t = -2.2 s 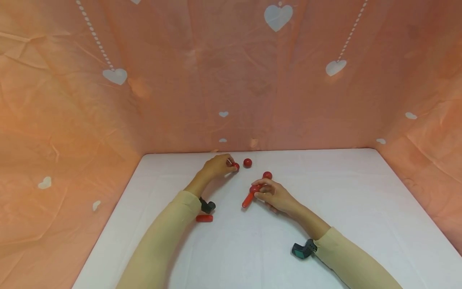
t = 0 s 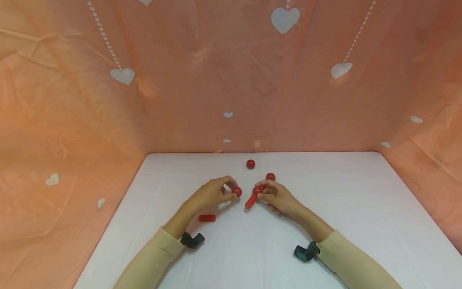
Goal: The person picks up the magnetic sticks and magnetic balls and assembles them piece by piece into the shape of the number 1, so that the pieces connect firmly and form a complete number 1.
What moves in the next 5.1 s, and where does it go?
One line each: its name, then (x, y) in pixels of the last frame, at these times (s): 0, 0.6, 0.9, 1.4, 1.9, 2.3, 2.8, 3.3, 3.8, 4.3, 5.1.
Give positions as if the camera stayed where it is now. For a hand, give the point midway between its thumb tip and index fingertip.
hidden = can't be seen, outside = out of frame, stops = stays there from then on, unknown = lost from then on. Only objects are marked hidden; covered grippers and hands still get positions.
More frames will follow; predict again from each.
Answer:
red magnetic ball: (238, 192) (239, 198) (240, 203) (239, 207) (240, 210) stops
left hand: (234, 193) (235, 200) (236, 206) (236, 210) (236, 212) (237, 212) (239, 212) (238, 212) (230, 207) (218, 209) (209, 216)

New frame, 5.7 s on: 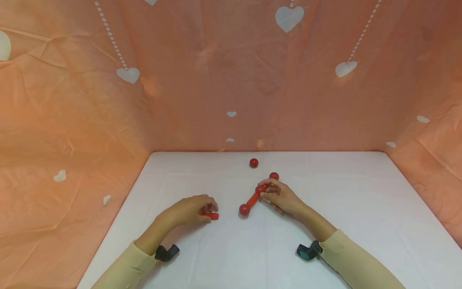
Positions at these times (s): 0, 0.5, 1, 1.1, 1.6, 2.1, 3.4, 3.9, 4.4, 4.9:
red magnetic stick: (211, 216) (211, 215) (214, 215) (216, 214) (222, 217) (228, 220) (237, 221) (237, 220) (237, 224) (237, 224)
left hand: (209, 217) (209, 218) (212, 218) (214, 218) (220, 221) (226, 224) (234, 225) (234, 223) (233, 222) (234, 213)

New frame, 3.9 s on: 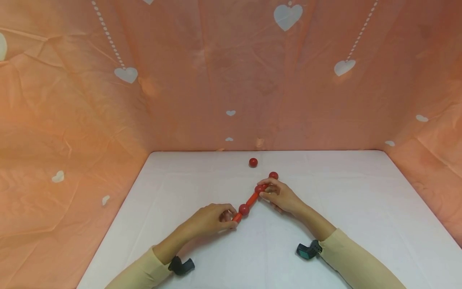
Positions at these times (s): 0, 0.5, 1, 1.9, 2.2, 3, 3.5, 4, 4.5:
left hand: (234, 223) (233, 222) (233, 212) (236, 180) (239, 173) (247, 164) (252, 162) (252, 164) (251, 165)

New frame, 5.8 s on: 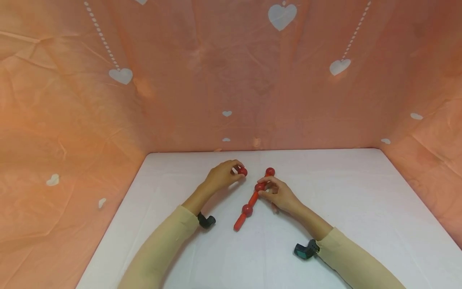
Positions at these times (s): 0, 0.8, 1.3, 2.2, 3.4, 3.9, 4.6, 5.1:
red magnetic ball: (243, 172) (232, 180) (226, 186) (218, 201) (219, 222) (221, 228) stops
left hand: (241, 173) (231, 182) (224, 188) (216, 203) (217, 224) (219, 230) stops
right hand: (255, 189) (255, 189) (255, 190) (253, 191) (234, 213) (234, 214) (234, 211) (241, 204)

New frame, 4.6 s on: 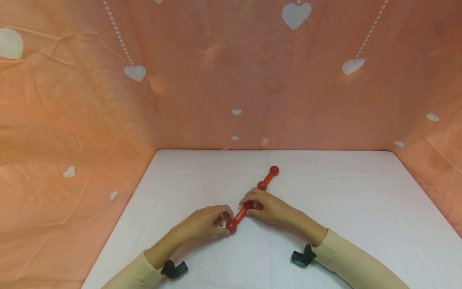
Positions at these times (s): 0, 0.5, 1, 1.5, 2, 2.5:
red magnetic ball: (249, 206) (249, 206) (248, 206) (251, 205) (254, 203) (259, 199)
red magnetic stick: (240, 215) (240, 215) (240, 216) (246, 216) (251, 215) (259, 212)
red magnetic ball: (232, 226) (231, 227) (232, 227) (238, 228) (248, 229) (259, 226)
left hand: (228, 229) (227, 229) (228, 229) (235, 231) (243, 230) (255, 228)
right hand: (241, 210) (249, 203) (251, 207) (252, 206) (254, 204) (258, 200)

